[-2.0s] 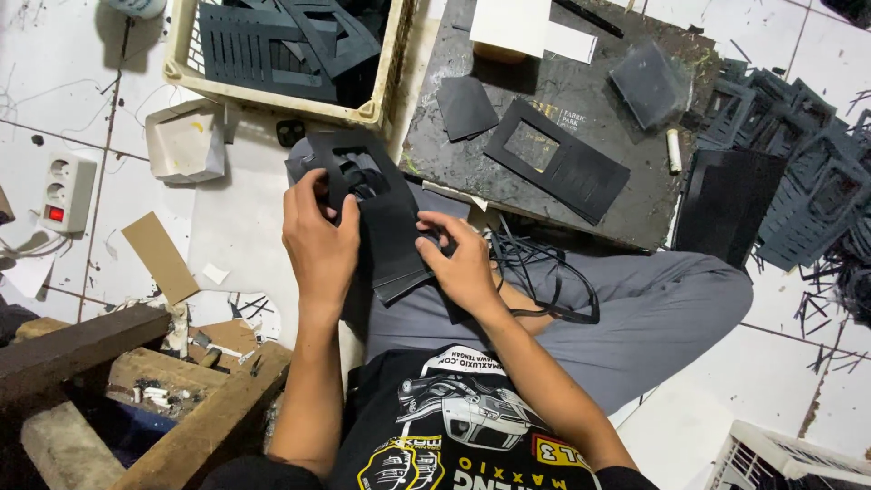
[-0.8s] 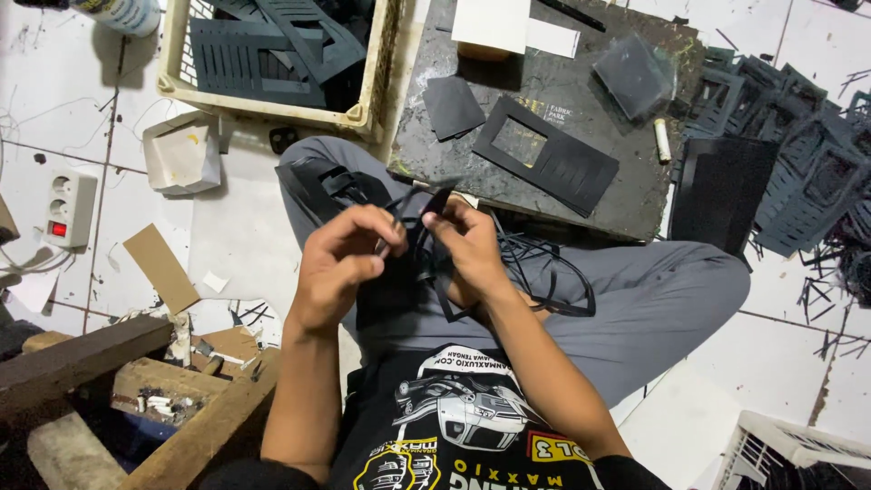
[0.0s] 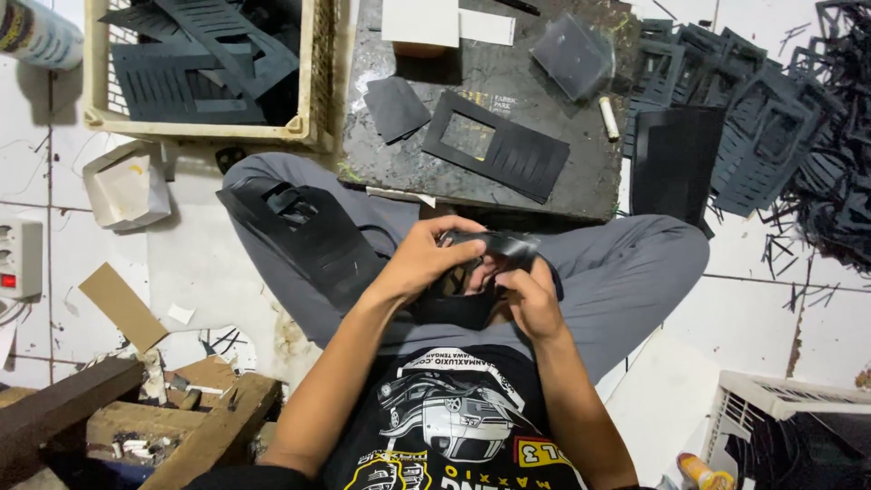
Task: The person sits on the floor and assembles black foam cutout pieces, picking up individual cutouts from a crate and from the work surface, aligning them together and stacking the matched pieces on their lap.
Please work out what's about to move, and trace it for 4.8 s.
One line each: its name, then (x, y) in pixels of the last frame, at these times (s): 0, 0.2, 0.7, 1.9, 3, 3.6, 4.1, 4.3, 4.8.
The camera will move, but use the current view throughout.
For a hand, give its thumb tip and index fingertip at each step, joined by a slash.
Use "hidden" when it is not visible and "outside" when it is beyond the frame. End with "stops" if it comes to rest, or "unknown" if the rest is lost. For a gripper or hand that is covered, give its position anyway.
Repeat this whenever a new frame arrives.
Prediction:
black slotted cutout with window: (470, 275) (478, 268) (478, 261) (474, 264) (471, 285) (516, 307) (442, 233) (430, 206) (423, 201)
left hand: (491, 258)/(488, 235) (481, 252)/(474, 225) (499, 236)/(490, 226) (472, 222)/(478, 231) (468, 224)/(472, 235) (481, 261)/(509, 261) (430, 209)/(439, 223) (468, 233)/(455, 233) (441, 211)/(437, 215)
right hand: (501, 273)/(491, 263) (531, 239)/(519, 235) (523, 233)/(510, 237) (473, 241)/(496, 232) (478, 246)/(472, 244) (556, 293)/(543, 296) (481, 253)/(476, 236) (484, 250)/(475, 265) (482, 282)/(468, 237)

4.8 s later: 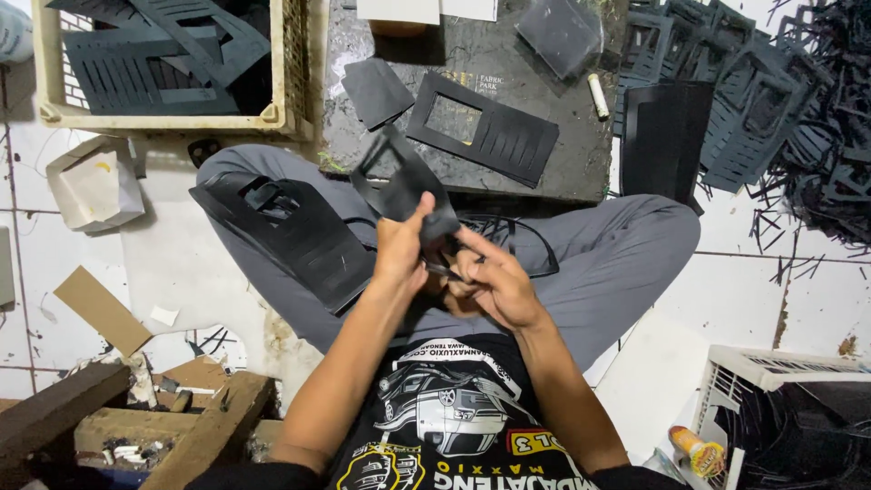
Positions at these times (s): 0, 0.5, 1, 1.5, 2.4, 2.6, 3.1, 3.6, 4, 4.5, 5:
black slotted cutout with window: (408, 191) (404, 193) (436, 191) (431, 201) (441, 203) (487, 196) (469, 215) (451, 223) (466, 224) (469, 235) (472, 228)
left hand: (427, 200)/(423, 204) (426, 188)/(422, 190) (435, 203)/(452, 213) (478, 215)/(491, 235) (488, 263)/(465, 207) (455, 234)/(443, 185) (450, 222)/(436, 194) (438, 212)/(454, 204) (454, 226)/(473, 197) (444, 220)/(451, 221) (453, 215)/(465, 230)
right hand: (472, 272)/(456, 226) (487, 290)/(450, 274) (474, 236)/(459, 238) (467, 253)/(476, 275) (475, 240)/(468, 208) (487, 229)/(475, 213) (478, 251)/(468, 237) (470, 248)/(476, 215) (472, 237)/(483, 203) (498, 227)/(487, 215) (492, 224)/(497, 220)

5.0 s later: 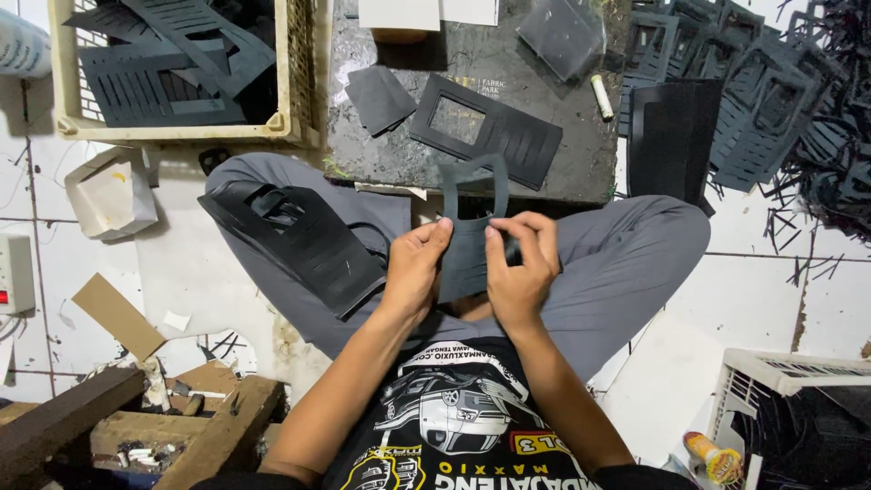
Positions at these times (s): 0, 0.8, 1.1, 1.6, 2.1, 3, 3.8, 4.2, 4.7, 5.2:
black slotted cutout with window: (470, 231) (463, 208) (450, 199) (459, 211) (452, 207) (454, 203) (454, 194) (445, 190) (441, 183) (445, 190)
left hand: (451, 219)/(463, 233) (455, 220)/(460, 249) (416, 211)/(430, 229) (425, 212)/(436, 223) (438, 207)/(443, 215) (438, 201)/(434, 189) (463, 210)/(453, 201) (457, 201)/(453, 193) (439, 196)/(445, 193) (459, 204)/(459, 199)
right hand: (489, 228)/(493, 224) (477, 229)/(476, 221) (547, 217)/(531, 215) (468, 233)/(475, 212) (471, 229)/(484, 206) (487, 244)/(486, 231) (449, 249)/(450, 249) (451, 244)/(472, 223) (442, 267)/(443, 268) (483, 218)/(495, 201)

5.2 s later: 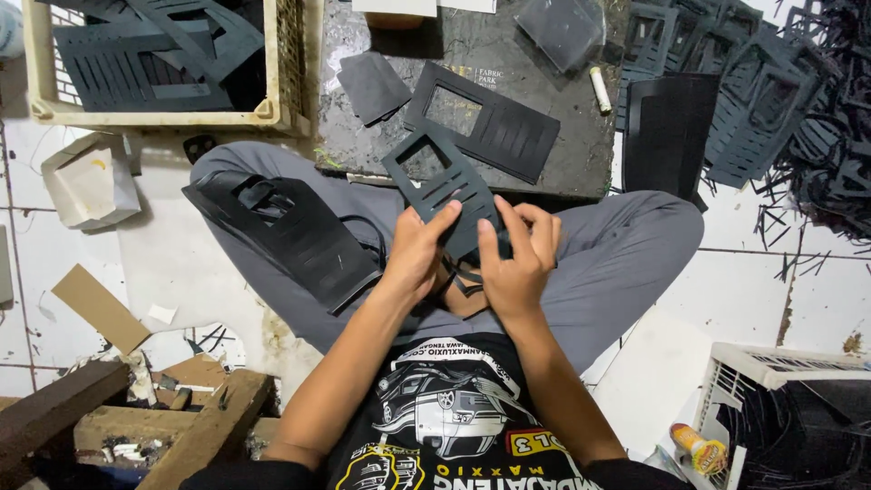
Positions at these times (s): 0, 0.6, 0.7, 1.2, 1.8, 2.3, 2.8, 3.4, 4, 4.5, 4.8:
black slotted cutout with window: (444, 188) (439, 184) (434, 191) (426, 187) (418, 178) (423, 185) (432, 187) (430, 175) (436, 181) (417, 176) (427, 183)
left hand: (457, 202)/(457, 197) (460, 207)/(456, 201) (464, 210)/(456, 203) (445, 193)/(442, 186) (436, 192)/(431, 185) (435, 194)/(432, 184) (465, 217)/(442, 198) (466, 215)/(444, 197) (473, 224)/(465, 224) (450, 204)/(446, 205) (442, 208)/(440, 217)
right hand: (483, 217)/(495, 200) (453, 245)/(454, 250) (460, 254)/(461, 258) (486, 237)/(492, 235) (437, 284)/(439, 288) (478, 233)/(485, 236) (476, 236)/(470, 224) (471, 229)/(472, 226) (468, 252)/(467, 253) (467, 282)/(470, 285) (495, 238)/(487, 245)

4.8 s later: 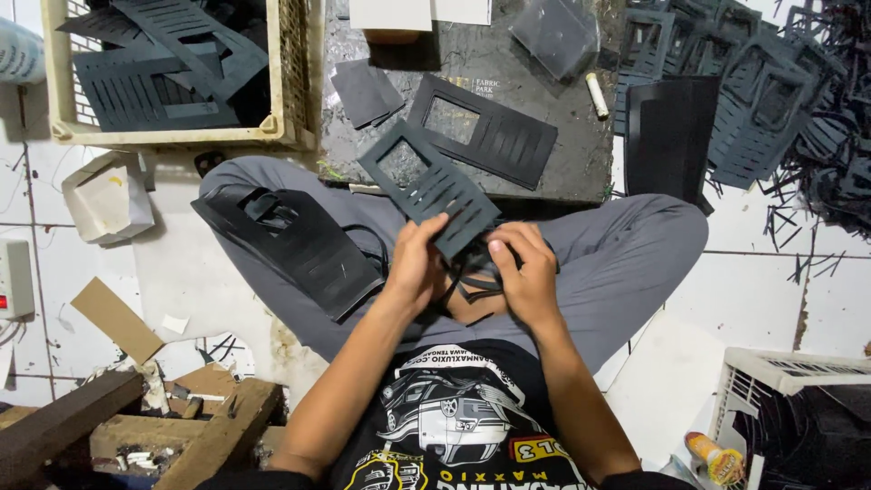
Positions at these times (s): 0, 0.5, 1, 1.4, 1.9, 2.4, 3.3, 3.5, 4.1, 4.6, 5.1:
black slotted cutout with window: (429, 188) (476, 222) (484, 173) (486, 148) (487, 139) (477, 134) stops
black slotted cutout with window: (293, 246) (293, 246) (293, 246) (293, 246) (293, 246) (293, 246) (282, 252) (281, 254) (360, 279) (450, 284) (454, 300)
left hand: (442, 211)/(440, 220) (384, 193)/(424, 174) (413, 165)/(417, 162) (420, 140)/(417, 138) (423, 133)/(419, 120) (305, 170)/(316, 165) (223, 227)/(202, 219) (233, 230)/(223, 226) (267, 236)/(304, 227) (437, 274)/(444, 250) (456, 246)/(453, 268)
right hand: (495, 239)/(487, 246) (521, 249)/(505, 240) (548, 218)/(574, 185) (547, 183)/(567, 162) (550, 173)/(563, 159) (535, 206)/(526, 201) (315, 237)/(323, 218) (310, 237)/(306, 230) (396, 297)/(399, 298) (471, 260)/(448, 258) (449, 284)/(451, 308)

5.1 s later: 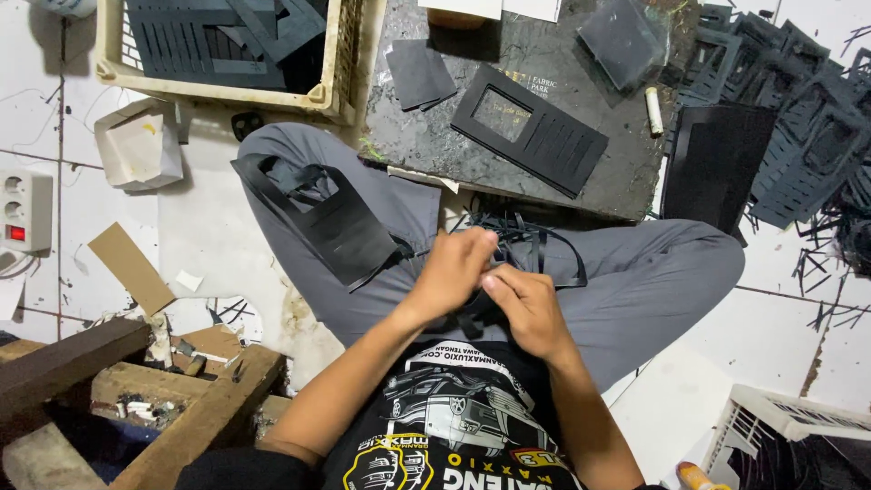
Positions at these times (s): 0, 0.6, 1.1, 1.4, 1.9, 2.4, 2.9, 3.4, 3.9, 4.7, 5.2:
black slotted cutout with window: (483, 293) (507, 293) (496, 292) (526, 285) (506, 254) (480, 231) (452, 225) (441, 215) (468, 208) (510, 243) (496, 240)
left hand: (493, 239)/(486, 261) (502, 270)/(498, 265) (503, 244)/(498, 259) (484, 228)/(498, 201) (479, 225)/(492, 220) (515, 237)/(500, 226) (443, 199)/(459, 201) (422, 194)/(470, 225) (469, 236)/(472, 238) (476, 226)/(468, 220) (478, 234)/(482, 244)
right hand: (485, 276)/(482, 299) (544, 262)/(538, 274) (502, 290)/(491, 310) (560, 271)/(537, 289) (567, 259)/(532, 208) (509, 263)/(489, 251) (495, 282)/(476, 263) (463, 275)/(474, 294) (520, 253)/(535, 219) (512, 246)/(497, 247) (506, 241)/(506, 233)

